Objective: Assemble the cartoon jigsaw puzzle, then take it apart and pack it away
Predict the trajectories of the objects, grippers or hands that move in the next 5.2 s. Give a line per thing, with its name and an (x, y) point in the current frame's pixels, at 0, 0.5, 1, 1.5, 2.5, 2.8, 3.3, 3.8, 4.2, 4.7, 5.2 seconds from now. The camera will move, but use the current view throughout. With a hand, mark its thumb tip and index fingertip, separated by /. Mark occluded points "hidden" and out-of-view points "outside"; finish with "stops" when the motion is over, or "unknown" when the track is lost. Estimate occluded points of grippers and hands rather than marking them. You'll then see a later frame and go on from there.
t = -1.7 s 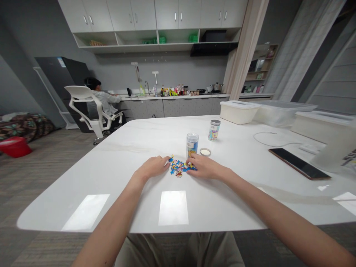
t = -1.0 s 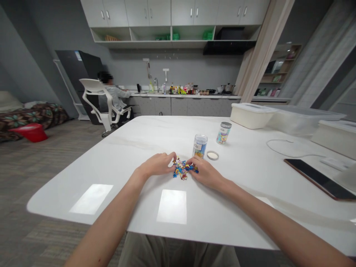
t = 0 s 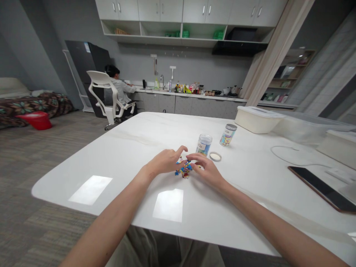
left hand: (185, 161)/(185, 152) (175, 162)/(173, 156) (177, 166)/(178, 164) (179, 162)/(179, 160) (178, 166)/(177, 162) (180, 172)/(178, 166) (175, 165)/(176, 163) (172, 165)/(174, 164) (170, 164)/(173, 160) (178, 167)/(179, 163) (178, 168)/(179, 165)
right hand: (191, 163)/(185, 158) (208, 146)/(208, 136) (188, 178)/(181, 173) (189, 176)/(179, 169) (201, 160)/(196, 159) (193, 173)/(190, 166) (189, 176)/(182, 169) (188, 176)/(181, 172) (188, 175)/(183, 171) (189, 175)/(185, 174) (189, 175)/(187, 175)

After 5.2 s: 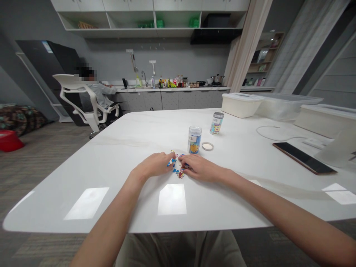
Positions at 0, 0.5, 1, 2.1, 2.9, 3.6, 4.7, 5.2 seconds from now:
clear plastic puzzle jar with blue cartoon label: (195, 140) (195, 140) (195, 140) (195, 140) (195, 140) (195, 140) (190, 144) (188, 147)
left hand: (172, 165)/(173, 161) (172, 165)/(173, 162) (172, 165)/(173, 161) (173, 165)/(174, 161) (174, 164)/(175, 159) (161, 163)/(162, 160) (166, 164)/(169, 163) (170, 147)/(171, 146)
right hand: (184, 170)/(182, 170) (184, 170)/(182, 171) (183, 171)/(178, 170) (184, 171)/(180, 173) (198, 140)/(194, 125) (195, 143)/(204, 126) (190, 151)/(193, 136) (190, 154)/(187, 140)

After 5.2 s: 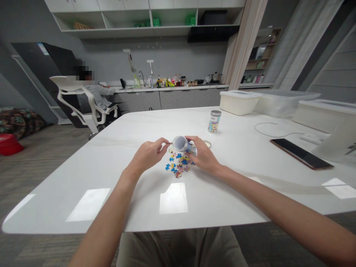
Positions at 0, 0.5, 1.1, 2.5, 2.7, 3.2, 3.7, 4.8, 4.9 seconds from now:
clear plastic puzzle jar with blue cartoon label: (185, 145) (183, 149) (191, 140) stops
left hand: (167, 146)/(168, 145) (173, 147)/(174, 143) (178, 161)/(178, 157) (167, 149)/(165, 149) (169, 164)/(165, 162) (168, 168)/(170, 164) (168, 167)/(166, 169) (173, 166)/(166, 169) (172, 165)/(167, 167)
right hand: (187, 153)/(184, 139) (185, 155)/(181, 142) (190, 146)/(194, 131) (188, 148)/(191, 134) (190, 146)/(194, 132) (188, 157)/(185, 158) (189, 159)/(192, 163) (188, 159)/(184, 160) (188, 160)/(184, 160)

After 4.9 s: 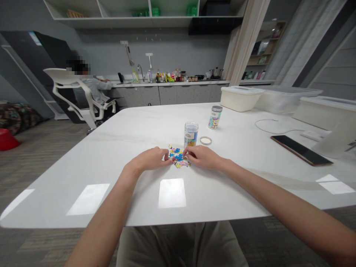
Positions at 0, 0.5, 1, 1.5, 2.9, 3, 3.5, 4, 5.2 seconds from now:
clear plastic puzzle jar with blue cartoon label: (191, 136) (191, 136) (191, 136) (191, 136) (191, 136) (191, 136) (191, 136) (189, 138) (182, 146)
left hand: (172, 161)/(166, 163) (169, 158)/(169, 154) (172, 166)/(171, 166) (166, 158)/(166, 158) (174, 160)/(173, 155) (172, 159)/(171, 154) (171, 161)/(165, 159) (172, 170)/(170, 168) (174, 142)/(172, 145)
right hand: (188, 156)/(184, 156) (188, 157)/(183, 158) (185, 159)/(184, 160) (183, 163)/(177, 160) (188, 144)/(184, 144) (194, 132)/(188, 131) (194, 133)/(196, 120) (188, 145)/(193, 136) (186, 154)/(183, 142)

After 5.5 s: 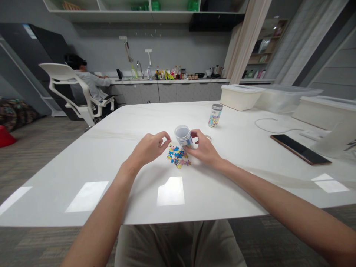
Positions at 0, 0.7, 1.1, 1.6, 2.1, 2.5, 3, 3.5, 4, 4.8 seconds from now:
left hand: (168, 142)/(169, 143) (171, 159)/(169, 158) (170, 136)/(166, 137) (170, 138)/(175, 138) (171, 146)/(172, 146) (175, 157)/(176, 157) (173, 139)/(175, 138) (172, 140)/(177, 136) (172, 140)/(173, 135) (176, 160)/(173, 158)

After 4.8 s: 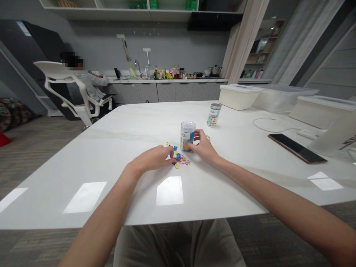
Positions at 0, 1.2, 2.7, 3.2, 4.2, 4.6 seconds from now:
clear plastic puzzle jar with blue cartoon label: (187, 136) (185, 138) (181, 141) (183, 138) (187, 133) (187, 133)
left hand: (175, 160)/(172, 157) (170, 142)/(171, 139) (171, 136)/(168, 137) (167, 135)/(167, 135) (174, 159)/(173, 156) (171, 158)/(171, 159)
right hand: (185, 143)/(192, 134) (183, 146)/(188, 132) (182, 151)/(181, 136) (183, 147)/(186, 133) (181, 158)/(178, 157) (181, 155)/(180, 158)

